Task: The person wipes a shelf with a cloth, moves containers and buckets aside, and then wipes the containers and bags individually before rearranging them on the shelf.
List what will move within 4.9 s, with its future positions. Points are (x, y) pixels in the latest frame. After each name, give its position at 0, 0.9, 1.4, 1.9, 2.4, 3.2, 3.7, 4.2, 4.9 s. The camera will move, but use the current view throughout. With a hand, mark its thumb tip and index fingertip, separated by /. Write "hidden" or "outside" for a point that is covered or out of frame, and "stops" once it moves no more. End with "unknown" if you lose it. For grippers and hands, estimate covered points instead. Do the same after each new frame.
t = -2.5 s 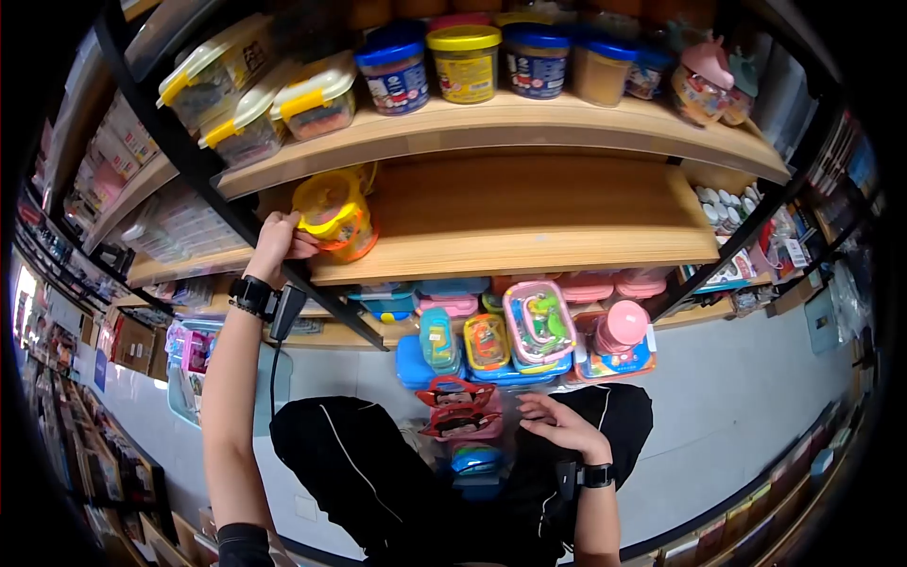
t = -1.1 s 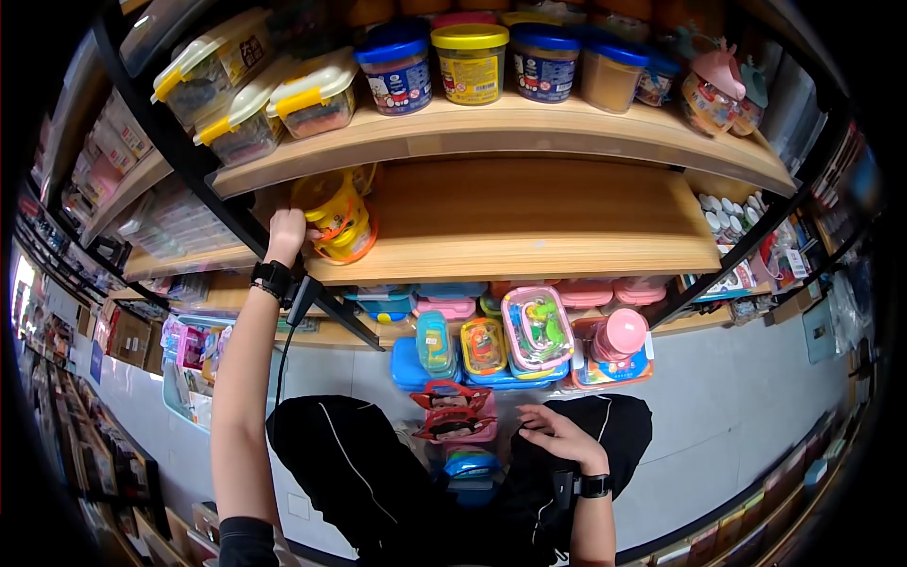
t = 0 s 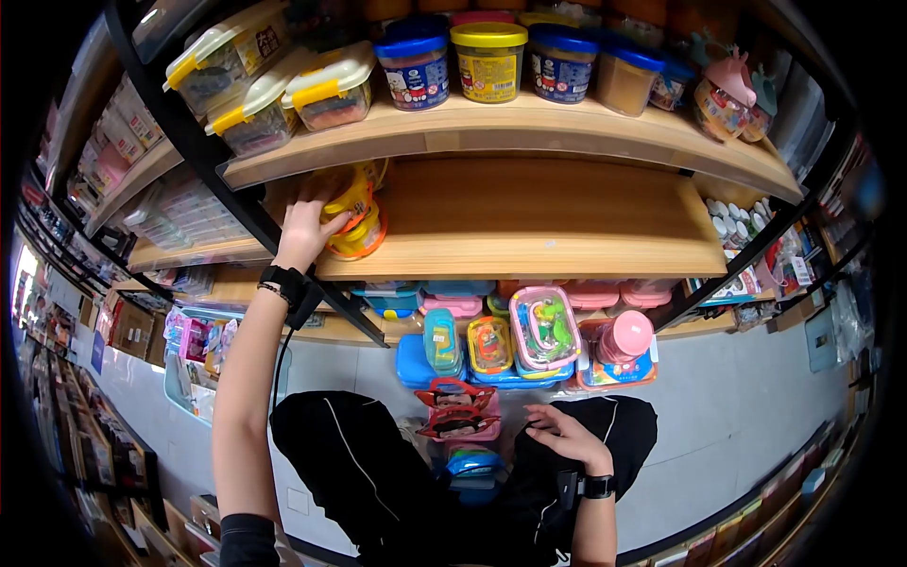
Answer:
small clear box with teal lid: (441, 337) (441, 337) (441, 337) (441, 337) (441, 337) (441, 337) (443, 334) (418, 323) (412, 209)
left hand: (347, 213)/(333, 183) (352, 214)/(334, 184) (350, 214)/(336, 182) (349, 216)/(334, 182) (347, 217)/(332, 186) (441, 343)/(417, 321) (447, 339)/(420, 326) (401, 330)/(398, 309) (376, 329)/(367, 318)

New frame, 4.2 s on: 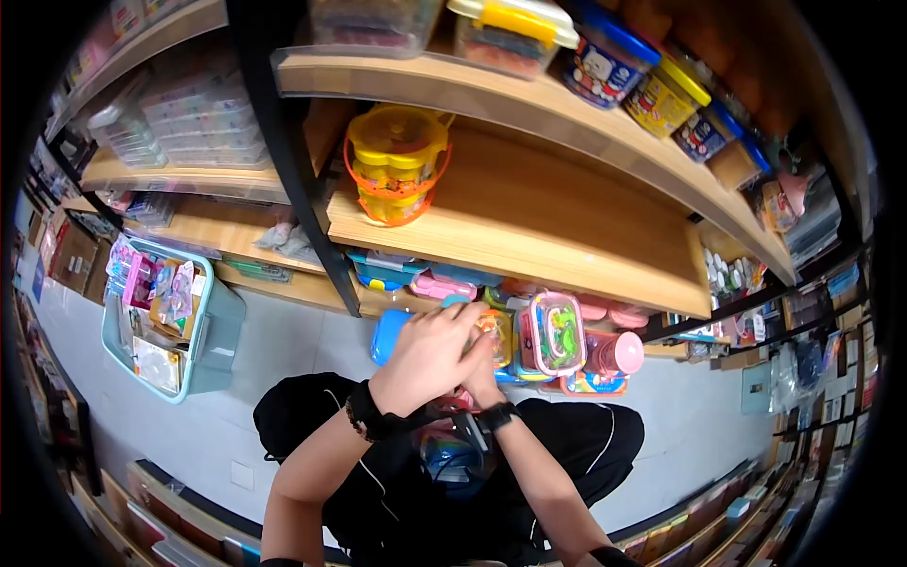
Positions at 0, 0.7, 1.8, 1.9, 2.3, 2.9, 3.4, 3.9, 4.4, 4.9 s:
small clear box with teal lid: (468, 320) (482, 188) (477, 127) stops
small clear box with teal lid: hidden hidden (412, 313) (419, 318) (441, 329) (481, 285) (479, 173) (484, 159) (485, 147) (485, 147)
left hand: (478, 336)/(469, 309) (426, 324)/(414, 308) (454, 319)/(449, 305) (433, 311)/(432, 299) (401, 299)/(402, 276) (378, 299)/(373, 283) (376, 297)/(370, 278) (400, 296)/(393, 277) (397, 308)/(389, 290) (373, 299)/(364, 284)
right hand: (443, 357)/(463, 318) (482, 206)/(495, 162) (474, 140)/(481, 107) (477, 159)/(485, 133) (432, 350)/(461, 316) (490, 324)/(510, 258) (485, 189)/(488, 152) (491, 164)/(495, 131) (431, 346)/(450, 318) (423, 353)/(445, 307)

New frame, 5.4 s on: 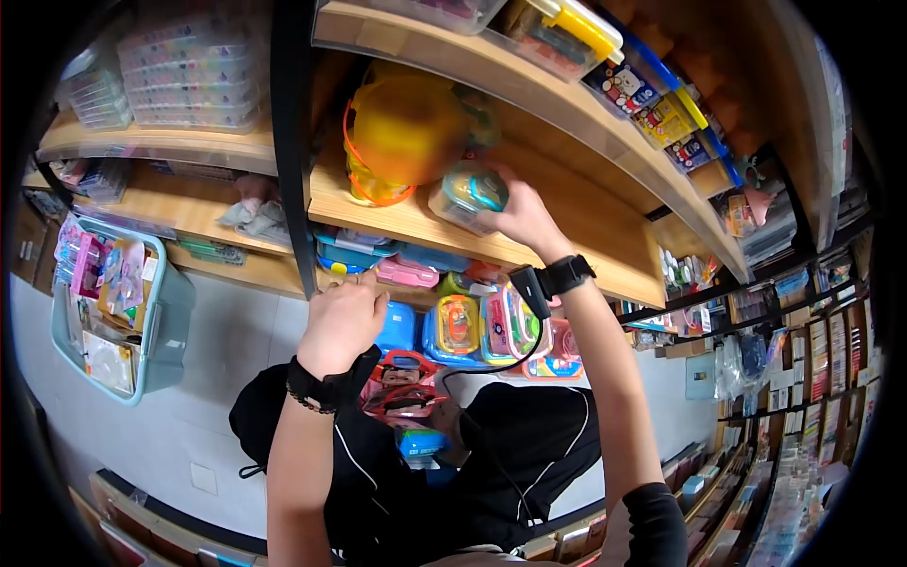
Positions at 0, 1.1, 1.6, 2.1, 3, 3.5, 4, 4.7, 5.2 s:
small clear box with teal lid: (469, 196) (475, 158) stops
yellow box with orange handle: (456, 323) (458, 322) (444, 335) (475, 215) (464, 204) stops
pink box with clear lid and green toys: (516, 325) (516, 325) (516, 325) (516, 325) (538, 324) (550, 323) (539, 319) (604, 328) (558, 218)
left hand: (381, 297)/(365, 279) (392, 290)/(377, 270) (406, 302)/(391, 284) (399, 299)/(386, 280) (423, 322)/(407, 308) (399, 374)/(393, 355) (465, 424)/(463, 403) (453, 363)/(453, 344) (424, 338)/(420, 324)
right hand: (480, 219)/(484, 169) (454, 345)/(449, 353) (457, 351)/(447, 356) (510, 226)/(501, 237) (508, 205)/(498, 226) (535, 349)/(576, 320) (506, 350)/(557, 313) (600, 366)/(628, 305) (561, 251)/(585, 214)

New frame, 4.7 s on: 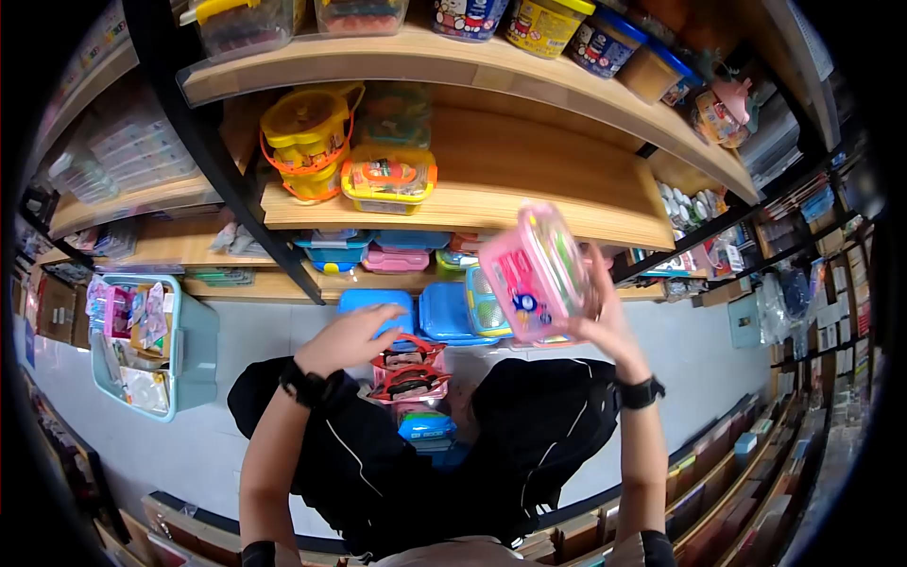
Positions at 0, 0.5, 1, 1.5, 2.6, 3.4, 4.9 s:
pink box with clear lid and green toys: (539, 274) (493, 171) (491, 154) (461, 118) (472, 107) stops
blue and yellow lidded box: (485, 302) (485, 302) (485, 302) (485, 302) (488, 288) (543, 192) (470, 147)
left hand: (395, 334)/(399, 316) (377, 314)/(374, 302) (389, 321)/(385, 311) (390, 320)/(385, 309) (399, 328)/(392, 315) (386, 330)/(379, 314) (393, 336)/(388, 324)
right hand: (555, 320)/(589, 246) (506, 202)/(531, 158) (495, 195)/(503, 156) (480, 140)/(482, 100) (466, 317)/(512, 280) (547, 235)/(578, 167) (476, 178)/(471, 123)

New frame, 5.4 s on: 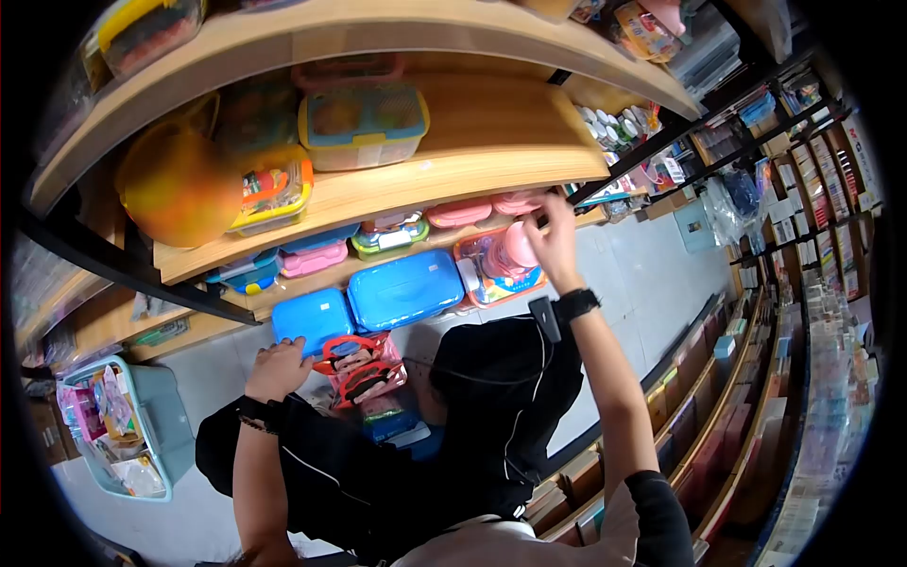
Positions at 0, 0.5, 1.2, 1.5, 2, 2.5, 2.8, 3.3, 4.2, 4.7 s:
round pink tub: (516, 248) (512, 243) (526, 168) (493, 144) (477, 127) (462, 137) stops
red cartoon-face bag: (351, 356) (351, 356) (351, 356) (351, 356) (351, 356) (351, 356) (351, 356) (342, 359) (288, 352) (267, 347)
red cartoon-face bag: (367, 383) (367, 383) (367, 383) (367, 383) (367, 383) (367, 383) (367, 383) (367, 383) (367, 383) (371, 344)
left hand: (311, 360)/(300, 347) (320, 352)/(312, 335) (306, 355)/(297, 337) (300, 354)/(291, 342) (307, 354)/(297, 342) (310, 351)/(301, 337) (313, 350)/(304, 334) (307, 364)/(297, 345) (269, 353)/(264, 350) (247, 351)/(240, 344)
right hand: (525, 223)/(531, 202) (505, 259)/(524, 220) (507, 184)/(545, 146) (474, 158)/(506, 120) (455, 140)/(493, 118) (441, 150)/(483, 135) (391, 264)/(411, 224) (362, 347)/(363, 344) (380, 360)/(381, 338) (401, 323)/(403, 324)

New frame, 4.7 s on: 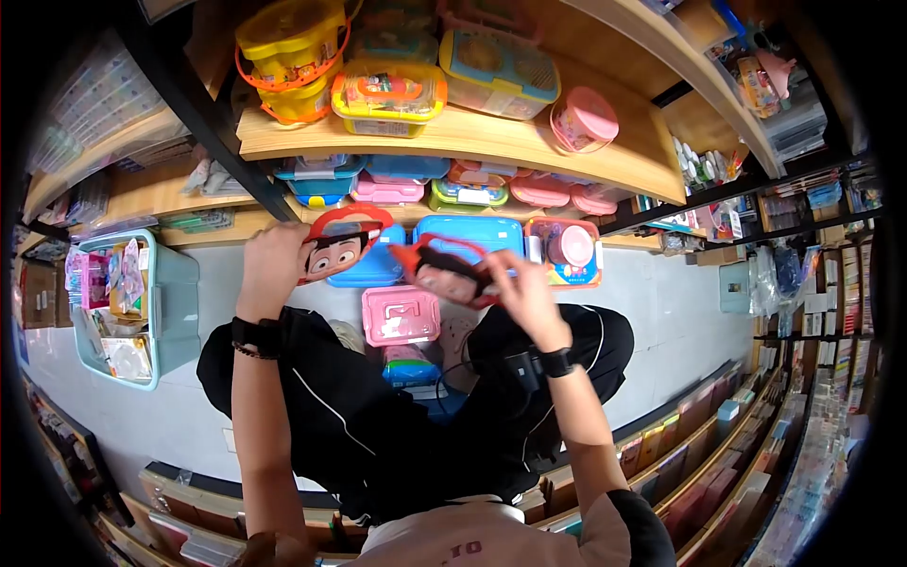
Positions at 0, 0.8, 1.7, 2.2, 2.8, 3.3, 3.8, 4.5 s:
red cartoon-face bag: (340, 247) (337, 275) (338, 227) (359, 232) (355, 241) (371, 236) (358, 237) (359, 242)
red cartoon-face bag: (451, 275) (318, 241) (309, 192) (332, 195) hidden hidden hidden hidden
solid pink box with handle: (401, 315) (401, 315) (400, 313) (403, 315) (459, 306) (704, 211) (649, 131) (635, 116)
left hand: (313, 245)/(308, 237) (312, 269)/(303, 269) (310, 226)/(303, 228) (329, 225)/(323, 229) (322, 234)/(311, 241) (340, 226)/(327, 232) (335, 229)/(318, 233) (331, 234)/(318, 242)
right hand: (489, 264)/(486, 267) (427, 275)/(420, 274) (402, 320)/(401, 314) (400, 325)/(400, 316) (474, 318)/(460, 317) (715, 204)/(708, 186) (663, 130)/(660, 115) (657, 136)/(660, 137)

